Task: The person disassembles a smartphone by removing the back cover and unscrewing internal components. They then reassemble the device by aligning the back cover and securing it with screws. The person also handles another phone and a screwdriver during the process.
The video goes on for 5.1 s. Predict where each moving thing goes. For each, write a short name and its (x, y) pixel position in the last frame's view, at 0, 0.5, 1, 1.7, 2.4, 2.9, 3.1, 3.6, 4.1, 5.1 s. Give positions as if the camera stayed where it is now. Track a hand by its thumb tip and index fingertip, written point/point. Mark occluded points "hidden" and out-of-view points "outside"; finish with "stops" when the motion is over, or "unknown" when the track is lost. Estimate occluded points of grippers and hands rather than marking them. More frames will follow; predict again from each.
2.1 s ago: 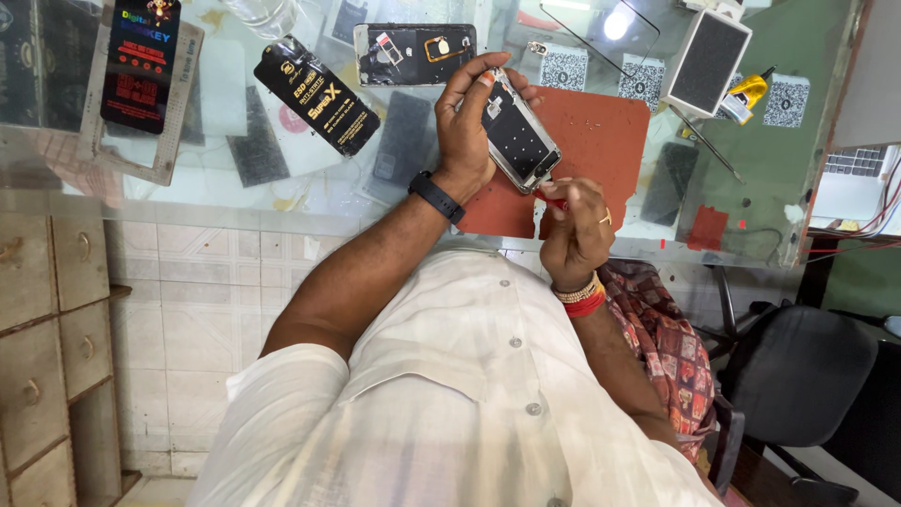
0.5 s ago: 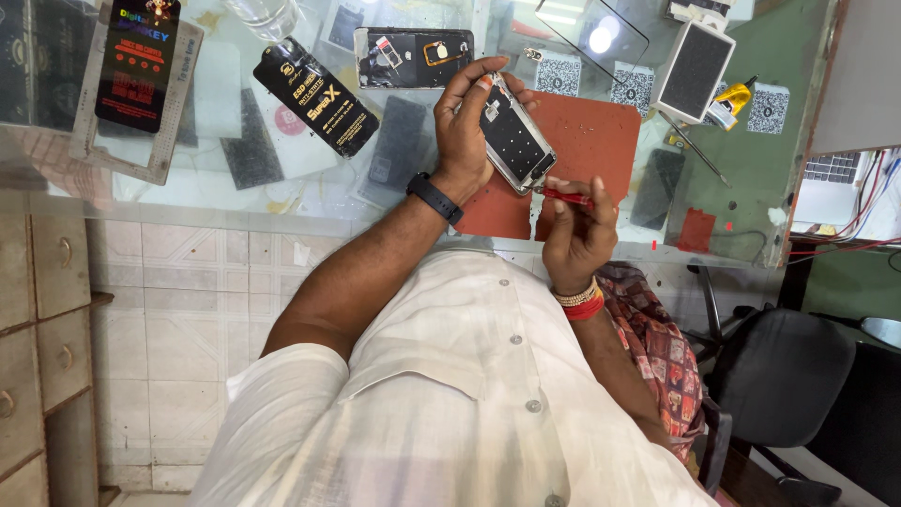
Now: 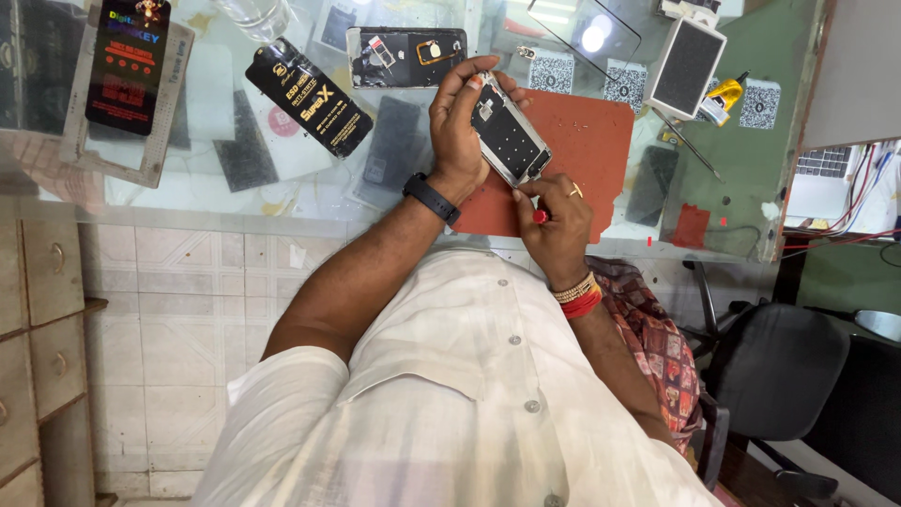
opened smartphone body: (507, 131) (506, 131) (507, 133) (506, 136) (503, 134) (502, 133) (515, 120) (514, 98) (476, 123) (503, 128)
silver phone back frame: (507, 131) (506, 131) (507, 133) (506, 136) (503, 134) (502, 133) (515, 120) (514, 98) (476, 123) (506, 128)
red precision screwdriver: (539, 214) (511, 202) (558, 196) (538, 203) (531, 181) (531, 174) (548, 158) (583, 130) (599, 157) (562, 211)
left hand: (477, 68)/(497, 48) (477, 72)/(498, 51) (478, 71)/(497, 50) (473, 70)/(494, 51) (469, 74)/(490, 52) (462, 76)/(486, 49) (480, 56)/(503, 28) (484, 43)/(501, 10) (417, 72)/(441, 44) (513, 127)/(476, 57)
right hand: (520, 192)/(525, 190) (515, 187)/(524, 185) (551, 185)/(563, 181) (531, 195)/(535, 188) (531, 181)/(537, 172) (529, 178)/(538, 168) (544, 161)/(554, 152) (575, 122)/(585, 122) (574, 158)/(586, 144) (547, 186)/(542, 166)

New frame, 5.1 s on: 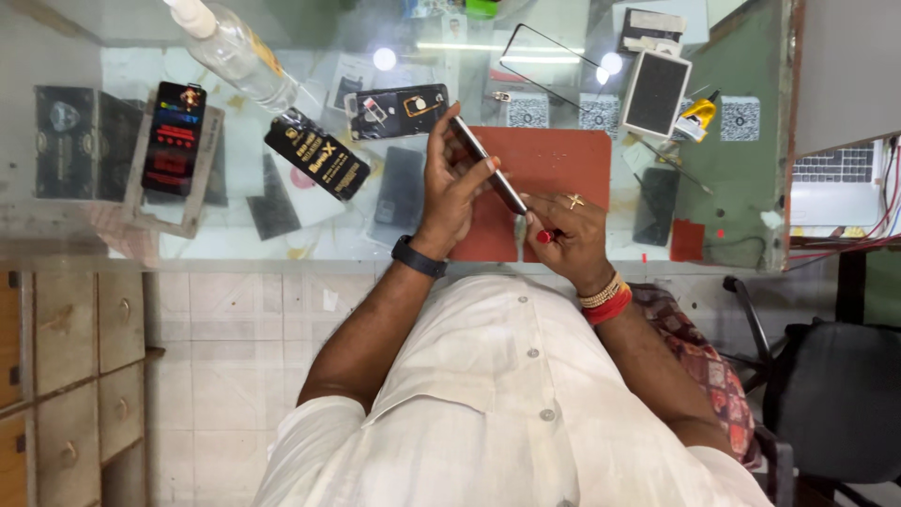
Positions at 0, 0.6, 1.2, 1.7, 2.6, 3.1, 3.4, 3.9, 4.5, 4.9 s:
opened smartphone body: (487, 165) (474, 162) (479, 163) (478, 164) (466, 173) (472, 183) (473, 179) (475, 177) (471, 181) (467, 185)
silver phone back frame: (490, 165) (476, 163) (489, 163) (488, 164) (472, 173) (475, 182) (476, 178) (476, 178) (471, 181) (467, 185)
red precision screwdriver: (546, 235) (506, 240) (513, 221) (507, 224) (520, 217) (513, 219) (507, 221) (505, 223) (490, 231) (489, 236)
left hand: (495, 163)/(458, 106) (492, 202)/(445, 108) (495, 204)/(459, 102) (490, 202)/(461, 105) (465, 205)/(455, 106) (442, 155)/(471, 113) (422, 142)/(478, 107) (421, 144)/(484, 108) (421, 140)/(489, 109) (425, 140)/(494, 118)
right hand: (531, 213)/(523, 195) (506, 221)/(500, 197) (504, 213)/(504, 202) (502, 215)/(503, 206) (481, 231)/(507, 190) (473, 238)/(507, 199) (470, 233)/(508, 193) (471, 237)/(503, 193) (454, 242)/(513, 188) (441, 251)/(505, 194)

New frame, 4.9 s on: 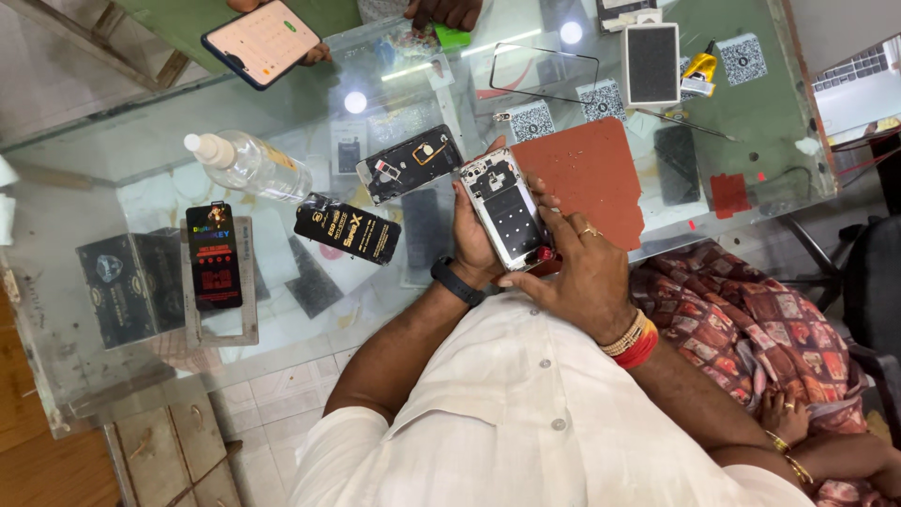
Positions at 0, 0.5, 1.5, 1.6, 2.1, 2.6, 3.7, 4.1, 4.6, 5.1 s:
opened smartphone body: (504, 210) (507, 226) (512, 227) (509, 220) (500, 207) (502, 210) (492, 204) stops
silver phone back frame: (504, 210) (507, 226) (512, 227) (509, 220) (505, 198) (509, 193) (542, 176) (541, 174) (548, 171) (554, 169)
red precision screwdriver: (543, 253) (595, 216) (575, 192) (567, 201) (537, 244) (535, 257) (596, 219) (599, 216) (608, 212) (614, 212)
left hand: (449, 180)/(505, 137) (459, 184)/(521, 156) (470, 183)/(527, 163) (464, 182)/(518, 160) (465, 173)/(486, 142) (463, 172)/(490, 140) (435, 174)/(491, 140) (430, 173)/(494, 146) (427, 176)/(488, 140) (438, 171)/(491, 140)
right hand: (501, 282)/(547, 208) (559, 219)/(569, 201) (542, 199)/(556, 185) (524, 218)/(557, 201) (532, 246)/(533, 209) (537, 241)/(537, 215) (576, 206)/(568, 201) (577, 204)/(567, 202) (584, 199)/(574, 195) (590, 198)/(577, 196)

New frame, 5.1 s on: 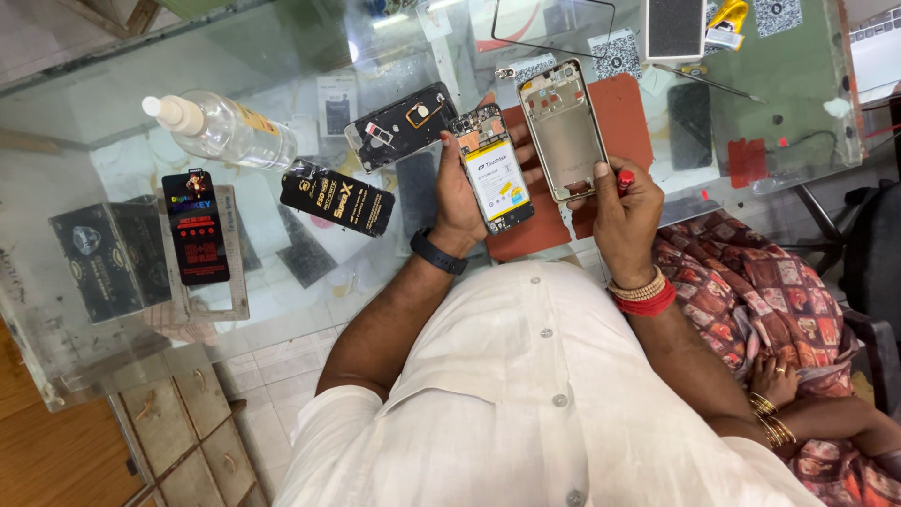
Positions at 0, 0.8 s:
silver phone back frame: (562, 131) (577, 149)
red precision screwdriver: (625, 179) (647, 177)
left hand: (436, 133)/(493, 97) (493, 149)/(514, 132)
right hand: (599, 164)/(586, 160) (620, 172)/(606, 169)

